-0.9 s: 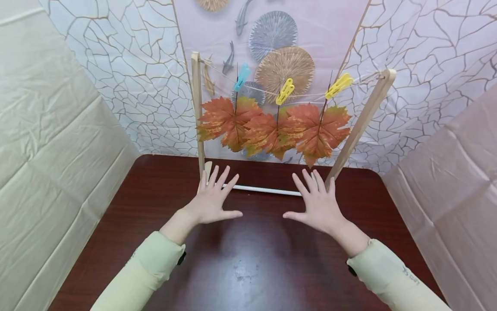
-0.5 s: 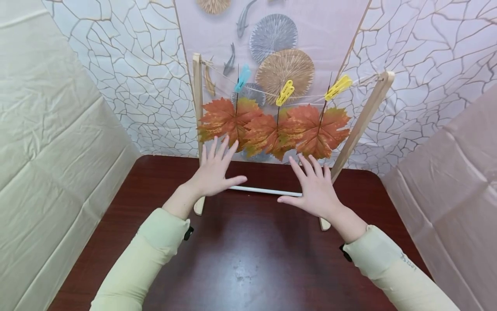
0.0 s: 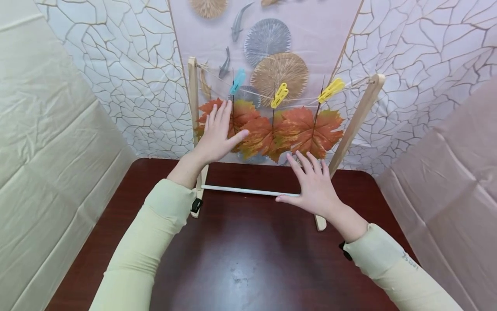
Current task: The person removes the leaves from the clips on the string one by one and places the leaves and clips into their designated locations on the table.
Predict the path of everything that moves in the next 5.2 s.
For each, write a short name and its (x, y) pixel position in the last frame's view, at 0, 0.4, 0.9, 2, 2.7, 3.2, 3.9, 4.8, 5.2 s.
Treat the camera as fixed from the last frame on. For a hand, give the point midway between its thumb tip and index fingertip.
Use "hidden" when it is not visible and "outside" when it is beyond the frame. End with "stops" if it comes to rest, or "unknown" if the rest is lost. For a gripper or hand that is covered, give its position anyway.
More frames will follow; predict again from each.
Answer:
blue plastic clip: (238, 83) (238, 83) (238, 83) (234, 85) (238, 70) (240, 79) (259, 126) (313, 182) (318, 208)
orange artificial maple leaf: (233, 123) (233, 123) (237, 135) (218, 135) (203, 140) (190, 150) (173, 189) (164, 220) (169, 231)
left hand: (244, 116) (245, 103) (241, 106) (237, 105) (228, 111) (220, 118) (211, 154) (199, 200) (201, 215)

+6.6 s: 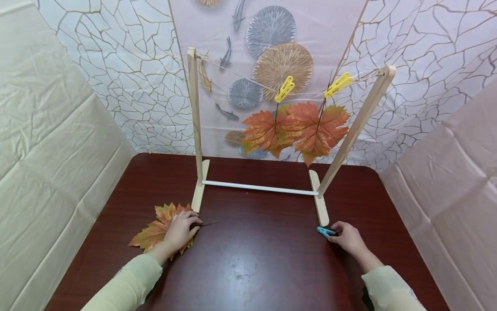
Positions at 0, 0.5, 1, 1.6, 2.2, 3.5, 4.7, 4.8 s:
yellow plastic clip: (284, 89) (284, 89) (284, 89) (284, 89) (284, 89) (288, 78) (337, 78) (339, 83)
orange artificial maple leaf: (161, 229) (175, 244) stops
orange artificial maple leaf: (266, 131) (266, 131) (266, 131) (266, 131) (266, 131) (270, 137) (235, 153) (229, 159)
left hand: (207, 224) (220, 200) (231, 156) (251, 115) (271, 103) (284, 112) (246, 124) (245, 127)
right hand: (335, 233) (334, 198) (329, 150) (314, 99) (299, 78) (296, 72) (339, 80) (341, 85)

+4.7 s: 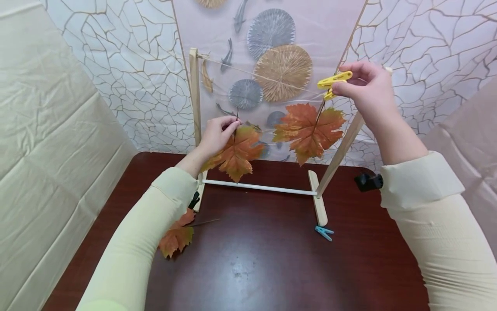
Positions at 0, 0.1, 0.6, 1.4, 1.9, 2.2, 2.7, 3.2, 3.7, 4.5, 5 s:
yellow plastic clip: (335, 79) (337, 84) (344, 111) (357, 152) (355, 179) (352, 188) (344, 206) (339, 223) (335, 227) stops
orange artificial maple leaf: (235, 152) (229, 158) (233, 174) (208, 197) (183, 200) (169, 208) (166, 216) (165, 226) (163, 229) (163, 222) (163, 222)
left hand: (246, 123) (245, 126) (245, 145) (234, 168) (217, 179) (203, 187) (197, 202) (198, 215) (197, 219) (218, 190) (244, 156)
right hand: (336, 81) (339, 86) (349, 114) (363, 156) (363, 179) (358, 190) (351, 207) (347, 225) (342, 229) (358, 183) (378, 133)

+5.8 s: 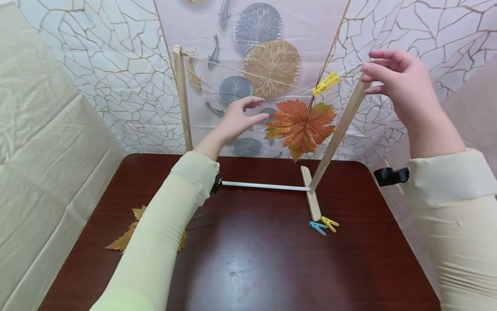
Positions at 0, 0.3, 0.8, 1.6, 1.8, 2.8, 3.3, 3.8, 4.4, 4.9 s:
yellow plastic clip: (326, 83) (326, 83) (325, 84) (329, 85) (332, 77) (343, 60) (355, 74) (359, 115) (359, 169) (350, 195)
orange artificial maple leaf: (303, 126) (303, 126) (305, 129) (304, 137) (299, 139) (279, 146) (264, 153) (226, 166) (168, 194) (149, 222)
left hand: (272, 108) (293, 100) (320, 97) (316, 107) (313, 109) (291, 112) (280, 115) (250, 130) (202, 163) (186, 190)
right hand: (365, 64) (344, 65) (334, 74) (337, 81) (342, 72) (352, 59) (358, 73) (366, 118) (364, 173) (358, 197)

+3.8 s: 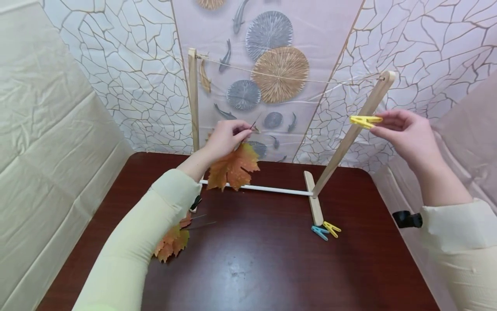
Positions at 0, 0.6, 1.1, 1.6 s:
yellow plastic clip: (365, 122) (363, 175) (353, 200) (346, 218)
orange artificial maple leaf: (233, 167) (174, 193) (154, 219) (156, 232)
left hand: (258, 132) (210, 163) (192, 190) (187, 210)
right hand: (373, 124) (369, 179) (361, 202) (354, 220)

